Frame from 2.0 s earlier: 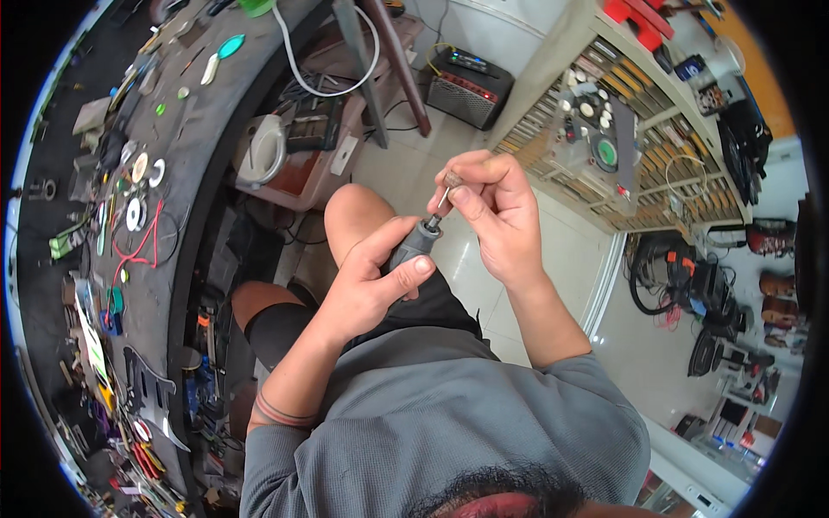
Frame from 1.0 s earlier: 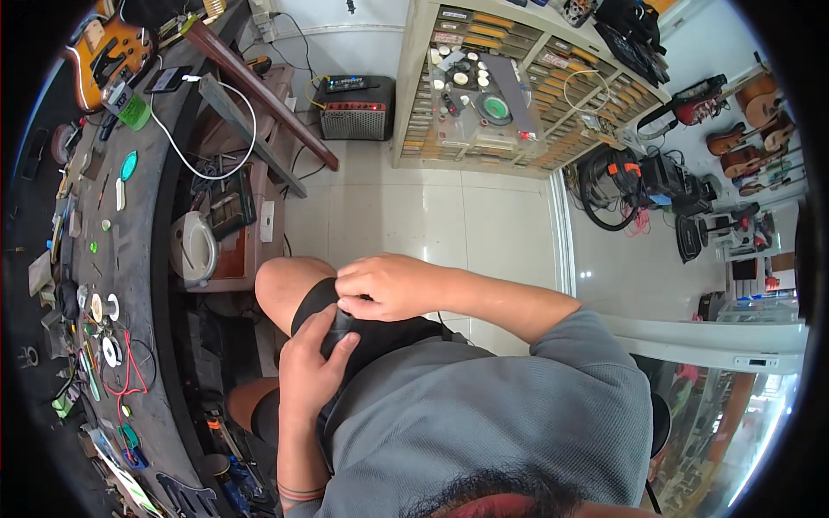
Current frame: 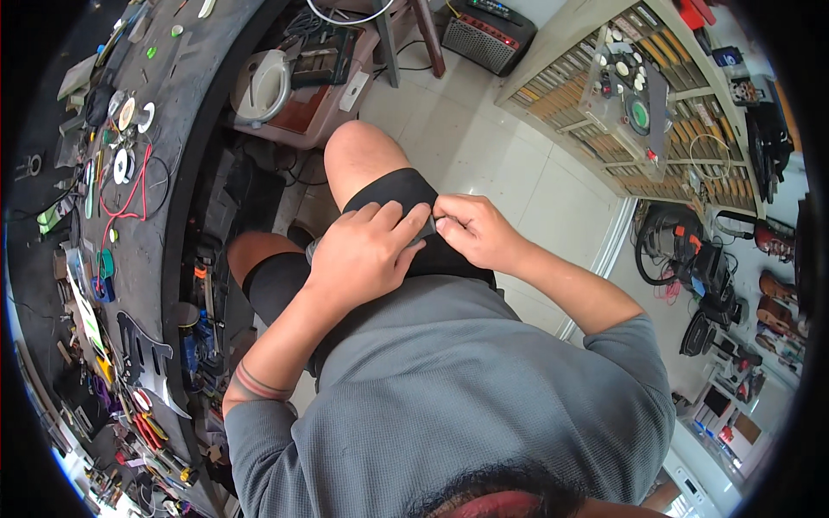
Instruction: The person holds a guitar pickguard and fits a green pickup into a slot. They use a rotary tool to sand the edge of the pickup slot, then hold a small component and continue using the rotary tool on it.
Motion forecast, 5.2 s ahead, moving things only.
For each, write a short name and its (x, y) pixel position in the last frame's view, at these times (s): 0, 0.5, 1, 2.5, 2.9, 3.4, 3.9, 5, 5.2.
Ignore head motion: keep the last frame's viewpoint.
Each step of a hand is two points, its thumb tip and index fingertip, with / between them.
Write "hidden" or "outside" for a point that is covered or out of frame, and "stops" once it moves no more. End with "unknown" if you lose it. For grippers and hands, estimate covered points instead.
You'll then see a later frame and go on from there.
grey rotary tool: (407, 236) (381, 249) (373, 258) (364, 276) (371, 265) (352, 321) (363, 266) (357, 266) (359, 278)
sanding drum bit with metal shank: (435, 223) (415, 228) (418, 232) hidden (404, 259) (400, 258) (397, 257) stops
left hand: (417, 246)/(422, 210) (391, 259)/(394, 222) (388, 268)/(390, 229) (386, 298)/(400, 267) (367, 271)/(379, 232) (364, 337)/(393, 319) (367, 279)/(375, 236) (354, 274)/(363, 233) (378, 294)/(381, 245)
right hand: (437, 224)/(444, 225) (419, 229)/(434, 233) (422, 243)/(423, 229) (413, 275)/(415, 256) (421, 251)/(393, 252) (419, 318)/(403, 333) (414, 243)/(388, 255) (401, 230)/(393, 254) (397, 235)/(398, 246)

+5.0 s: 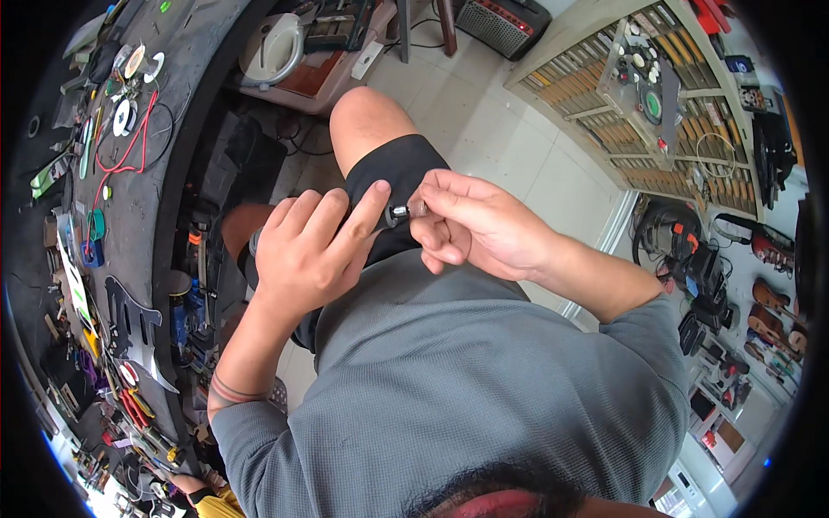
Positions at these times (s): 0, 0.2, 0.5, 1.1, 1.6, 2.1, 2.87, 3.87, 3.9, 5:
grey rotary tool: (376, 220) (377, 233) (347, 306) (383, 276) (383, 257) (369, 276) (368, 288) (520, 240) (527, 252) (395, 179)
sanding drum bit with metal shank: (416, 208) (420, 204) (426, 215) (435, 233) (441, 247) (429, 264) (428, 275) (575, 197) (585, 213) (399, 114)
left hand: (370, 231)/(387, 183) (396, 252)/(403, 200) (344, 299)/(396, 315) (389, 298)/(395, 255) (400, 281)/(407, 242) (390, 301)/(398, 263) (385, 308)/(392, 270) (549, 238)/(554, 214) (555, 253)/(561, 229) (412, 159)/(412, 136)
right hand: (428, 182)/(418, 208) (428, 184)/(425, 198) (420, 317)/(419, 300) (422, 292)/(451, 273) (451, 258)/(450, 246) (434, 281)/(441, 262) (432, 287)/(440, 271) (582, 294)/(589, 284) (599, 313)/(607, 309) (634, 110)/(633, 99)

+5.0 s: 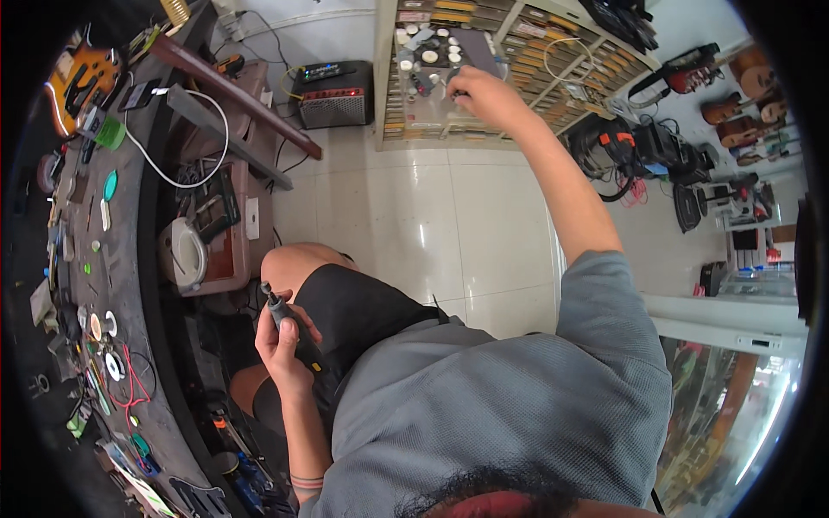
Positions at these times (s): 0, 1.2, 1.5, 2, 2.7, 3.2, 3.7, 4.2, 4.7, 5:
grey rotary tool: (294, 333) (291, 346) (287, 358) (293, 365) (305, 420) (311, 423) (319, 420) (323, 425) (322, 424) (307, 403)
sanding drum bit with metal shank: (266, 287) (290, 307) (279, 320) (286, 325) (276, 351) (280, 354) (288, 358) (293, 363) (295, 364) (305, 369)
reddish-brown sanding sleeve: hidden (287, 300) (275, 310) (286, 314) (275, 339) (280, 344) (285, 353) (291, 356) (293, 359) (305, 362)
left hand: (290, 317)/(290, 290) (311, 348)/(286, 312) (305, 358)/(275, 324) (309, 366)/(288, 328) (274, 398)/(309, 356) (279, 398)/(317, 368) (296, 401)/(324, 361) (303, 405)/(329, 369) (300, 403)/(326, 368) (321, 413)/(310, 374)
right hand: (459, 100)/(452, 91) (300, 305)/(291, 286) (286, 320)/(279, 304) (294, 320)/(286, 311) (285, 345)/(263, 334) (291, 351)/(273, 342) (290, 348)/(275, 344) (285, 336)/(288, 365) (288, 343)/(291, 369) (278, 342)/(271, 351)

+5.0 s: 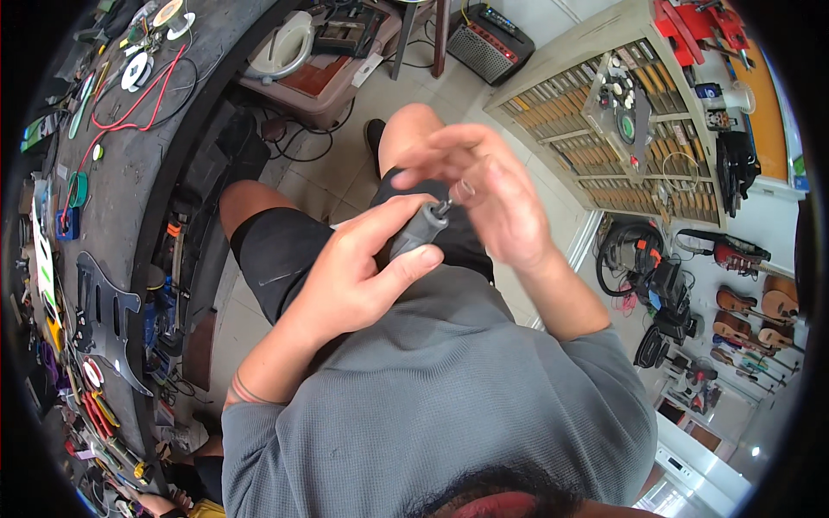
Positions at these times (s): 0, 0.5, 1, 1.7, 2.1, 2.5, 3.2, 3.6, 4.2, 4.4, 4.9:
grey rotary tool: (412, 237) (393, 318) (397, 323) (389, 262) (389, 250) (374, 256) (379, 253) (371, 287) (369, 301) (366, 303) (370, 324)
sanding drum bit with metal shank: (452, 199) (434, 304) (431, 311) (417, 232) (409, 190) (397, 202) (400, 228) (414, 244) (414, 264) (413, 271) (410, 304)
reddish-brown sanding sleeve: (461, 192) (441, 302) (438, 309) (423, 229) (411, 184) (398, 193) (413, 224) (421, 240) (421, 259) (420, 268) (414, 302)
left hand: (438, 254)/(435, 211) (401, 339)/(403, 296) (401, 345)/(408, 299) (403, 281)/(391, 238) (424, 245)/(411, 232) (408, 259)/(401, 239) (406, 271)/(389, 221) (400, 304)/(395, 256) (398, 324)/(395, 278) (395, 328)/(396, 284) (386, 346)/(384, 306)
right hand: (496, 147)/(441, 154) (449, 317)/(451, 299) (441, 325)/(448, 308) (423, 244)/(420, 223) (425, 191)/(414, 173) (415, 203)/(396, 183) (400, 217)/(413, 196) (419, 254)/(416, 232) (424, 271)/(415, 261) (422, 281)/(404, 267) (428, 302)/(425, 301)

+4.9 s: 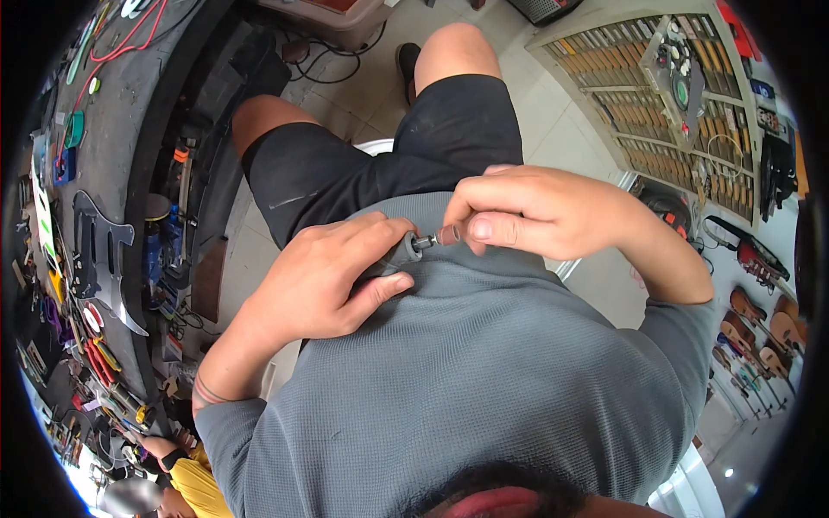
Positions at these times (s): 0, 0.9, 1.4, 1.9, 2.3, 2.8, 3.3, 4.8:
grey rotary tool: (392, 256) (415, 273) (420, 272) (417, 274) (396, 270) (407, 273) (421, 284) (430, 251)
sanding drum bit with metal shank: (443, 236) (453, 260) (452, 260) (453, 263) (442, 257) (453, 261) (455, 279) (469, 234)
reddish-brown sanding sleeve: (448, 234) (459, 259) (456, 260) (456, 263) (448, 257) (458, 261) hidden hidden
left hand: (409, 285)/(411, 236) (410, 298)/(419, 252) (403, 297)/(414, 254) (408, 297)/(420, 251) (409, 299)/(415, 248) (412, 301)/(423, 252) (398, 305)/(420, 256) (438, 279)/(441, 225)
right hand: (465, 237)/(461, 234) (469, 271)/(476, 260) (465, 270)/(470, 258) (465, 272)/(475, 257) (466, 269)/(475, 261) (473, 265)/(481, 251) (456, 301)/(483, 275) (416, 120)/(380, 168)

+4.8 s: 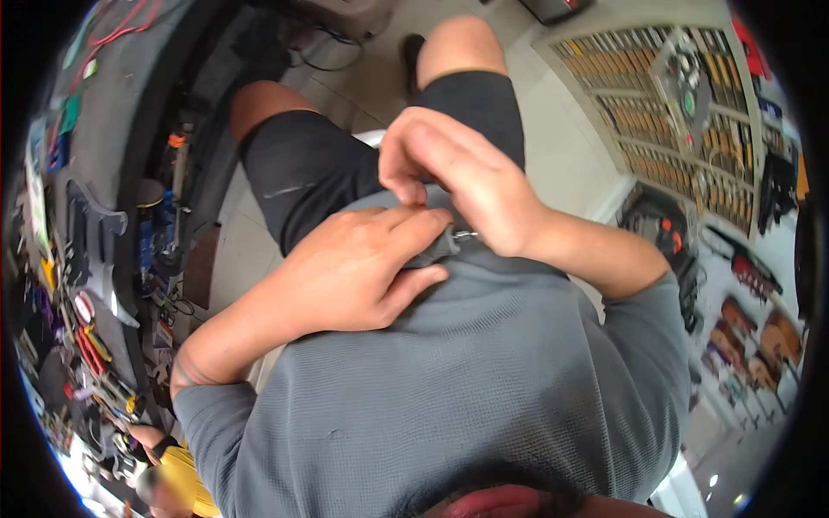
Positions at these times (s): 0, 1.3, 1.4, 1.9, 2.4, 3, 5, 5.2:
grey rotary tool: (431, 249) (248, 228) (249, 226) (260, 219) (252, 213) (266, 207) (321, 132) (324, 145)
sanding drum bit with metal shank: (471, 233) (269, 249) (270, 249) (276, 233) (264, 221) (275, 213) (327, 48) (334, 52)
reddish-brown sanding sleeve: hidden (269, 249) (270, 249) (276, 233) (264, 221) (275, 213) (332, 43) (338, 48)
left hand: (438, 277)/(444, 222) (258, 257)/(268, 246) (258, 255)/(268, 245) (264, 235)/(274, 232) (247, 227)/(255, 215) (267, 217)/(273, 211) (347, 138)/(334, 97) (353, 144)/(346, 99)
right hand: (427, 116)/(387, 162) (270, 246)/(276, 236) (268, 245)/(277, 237) (273, 224)/(287, 229) (262, 212)/(276, 215) (274, 217)/(287, 212) (342, 32)/(321, 42) (351, 26)/(328, 36)

